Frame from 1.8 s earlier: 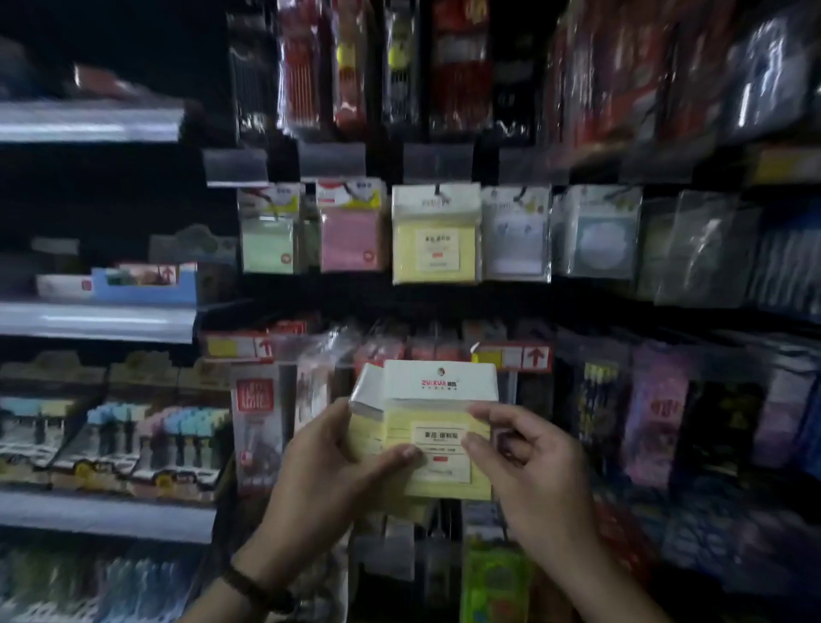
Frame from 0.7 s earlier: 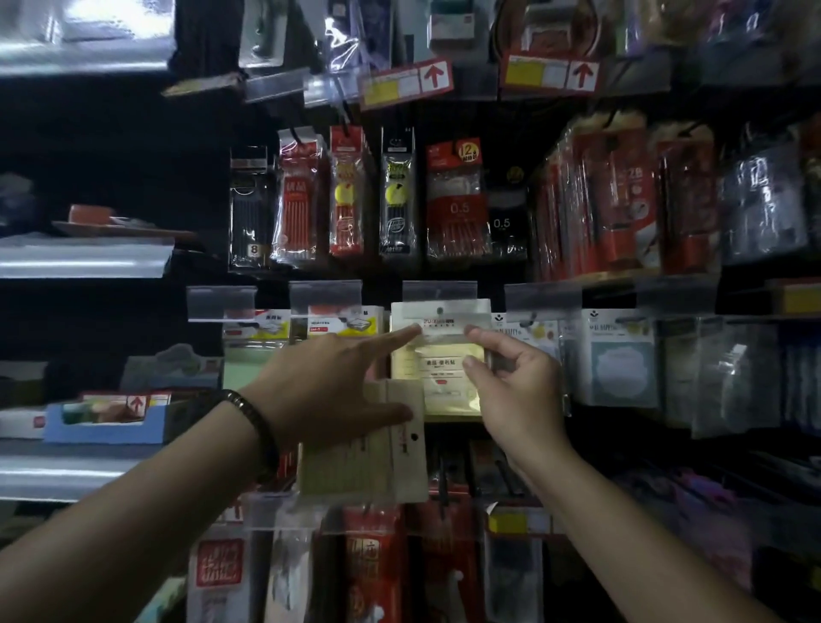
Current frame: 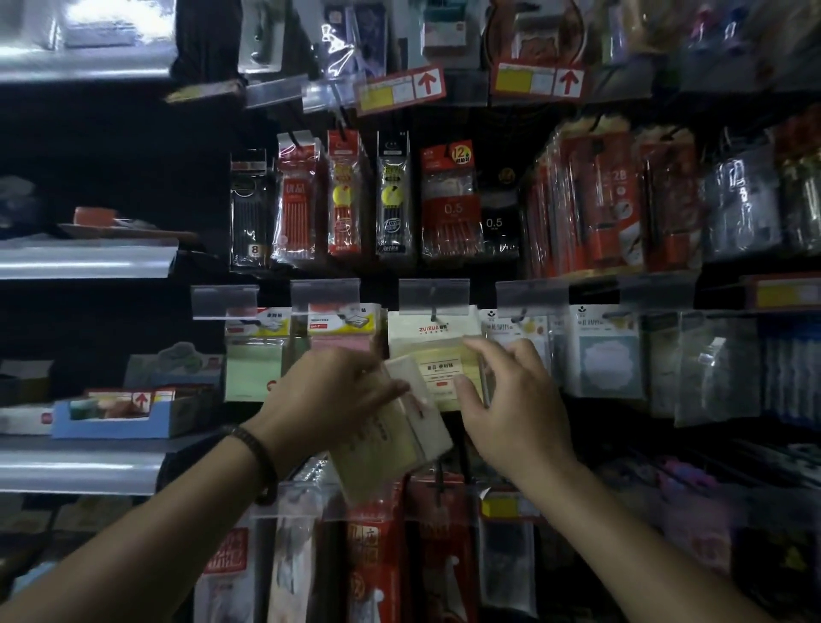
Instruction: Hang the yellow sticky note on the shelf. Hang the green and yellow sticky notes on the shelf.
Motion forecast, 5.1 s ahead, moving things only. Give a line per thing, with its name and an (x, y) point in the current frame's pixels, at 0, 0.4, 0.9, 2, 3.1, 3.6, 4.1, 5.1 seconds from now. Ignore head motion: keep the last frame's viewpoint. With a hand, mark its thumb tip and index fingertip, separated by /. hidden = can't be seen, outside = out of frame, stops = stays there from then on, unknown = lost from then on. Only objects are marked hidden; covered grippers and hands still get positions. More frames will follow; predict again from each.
yellow sticky note pack: (387, 432) (426, 401) (433, 367) (433, 363) hidden hidden hidden hidden
left hand: (403, 382)/(390, 384) (388, 366)/(399, 378) (402, 373)/(403, 333) (410, 372)/(409, 324) outside outside outside outside
right hand: (458, 372)/(465, 333) (443, 401)/(443, 366) (457, 362)/(464, 329) (447, 366)/(457, 316) outside outside outside outside

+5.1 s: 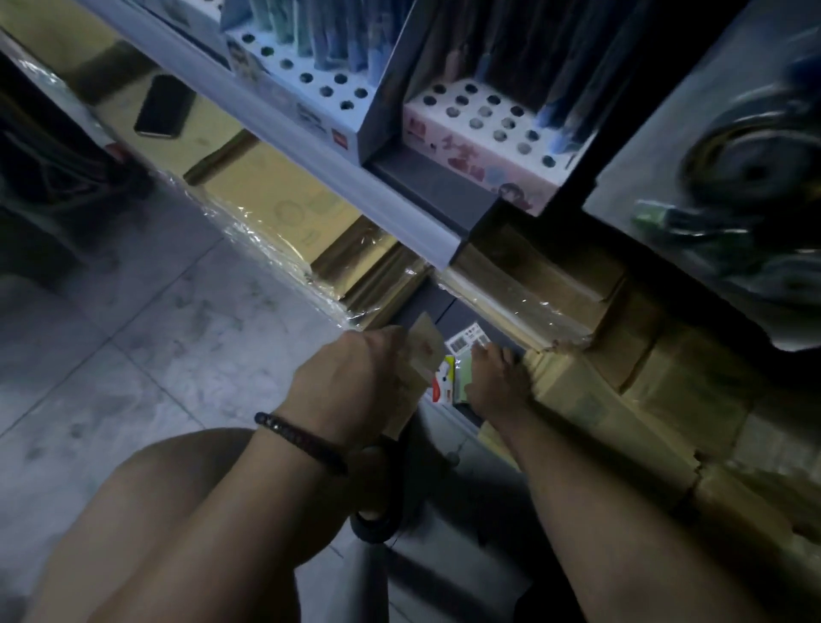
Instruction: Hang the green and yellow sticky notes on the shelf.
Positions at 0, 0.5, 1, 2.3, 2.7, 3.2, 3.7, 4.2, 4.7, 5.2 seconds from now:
yellow sticky note pack: (413, 372) (390, 360) (470, 456) hidden hidden hidden hidden hidden hidden hidden
green sticky note pack: (459, 380) (460, 357) (561, 493) hidden hidden hidden hidden hidden hidden hidden
left hand: (395, 370)/(404, 334) (373, 359)/(375, 325) (459, 437)/(475, 406) unknown
right hand: (468, 385)/(476, 350) (463, 366)/(467, 349) (576, 521)/(585, 479) unknown

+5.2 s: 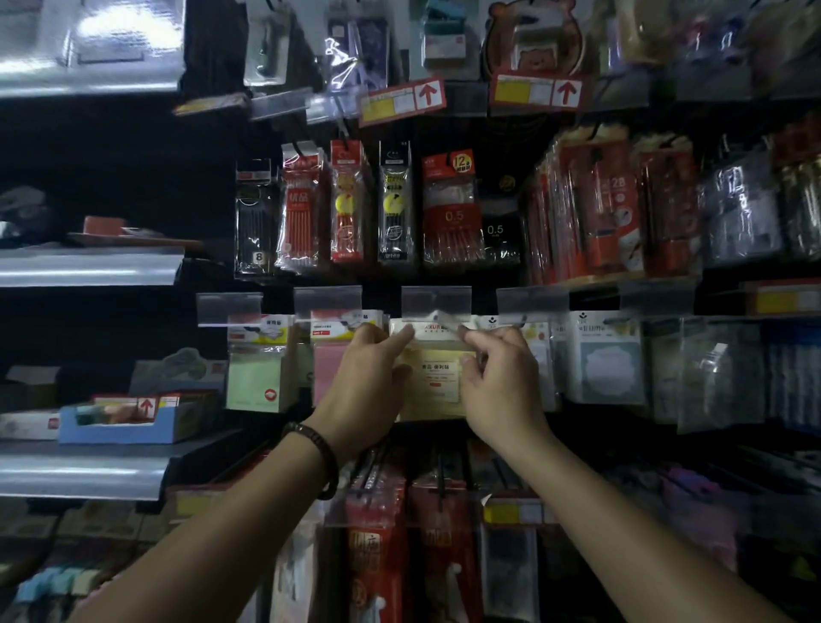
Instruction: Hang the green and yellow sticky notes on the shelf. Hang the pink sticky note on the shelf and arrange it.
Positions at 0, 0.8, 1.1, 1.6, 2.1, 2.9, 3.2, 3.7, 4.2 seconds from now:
pink sticky note pack: hidden hidden outside outside outside outside outside (304, 578) (331, 368)
left hand: (402, 362)/(405, 315) outside outside outside outside outside outside (270, 556)/(278, 511) (299, 359)/(307, 329)
right hand: (468, 352)/(467, 323) outside outside outside outside outside outside (341, 565)/(329, 515) (353, 362)/(350, 326)

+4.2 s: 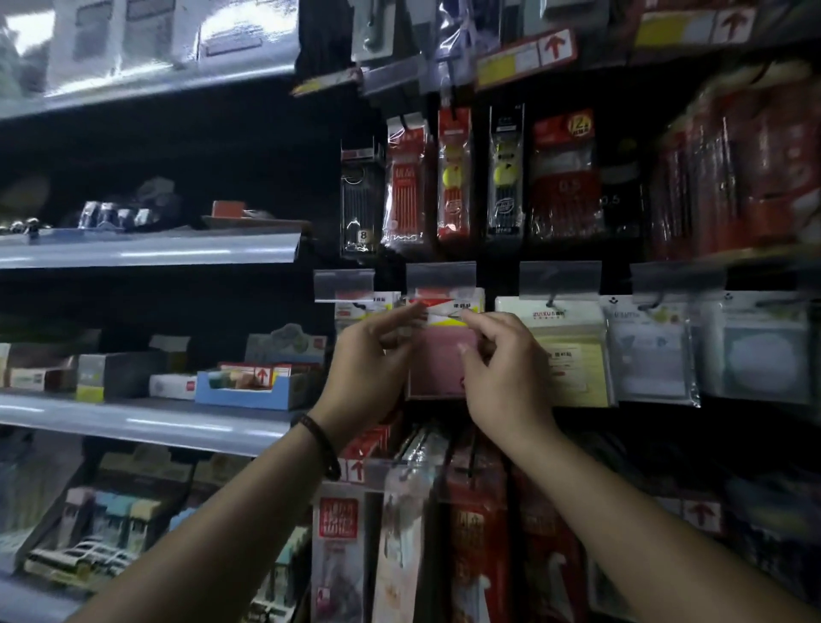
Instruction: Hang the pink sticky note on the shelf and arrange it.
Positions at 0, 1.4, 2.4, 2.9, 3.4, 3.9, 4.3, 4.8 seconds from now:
yellow sticky note pack: (559, 351) (559, 351) (559, 351) (559, 351) (559, 351) (559, 351) (541, 342) (538, 341)
green sticky note pack: (364, 319) (364, 319) (364, 319) (375, 333) (385, 330) (379, 334) stops
left hand: (411, 335)/(418, 305) (431, 341)/(427, 300) (413, 387)/(419, 366) (362, 401)/(366, 337) (375, 389)/(374, 354) (433, 407)/(444, 349) (497, 400)/(498, 324) (519, 405)/(516, 335)
right hand: (465, 339)/(462, 303) (427, 391)/(450, 320) (426, 416)/(446, 342) (384, 407)/(375, 332) (393, 397)/(384, 345) (530, 416)/(537, 354) (518, 389)/(523, 328) (535, 394)/(521, 326)

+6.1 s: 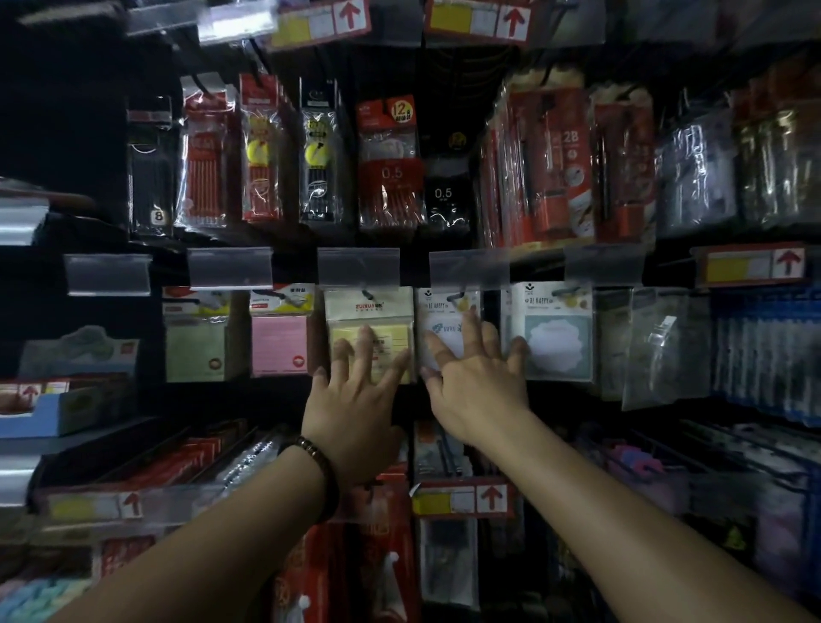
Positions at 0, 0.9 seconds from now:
left hand: (404, 423)/(408, 341) (448, 420)/(451, 346)
right hand: (425, 363)/(431, 322) (512, 360)/(525, 318)

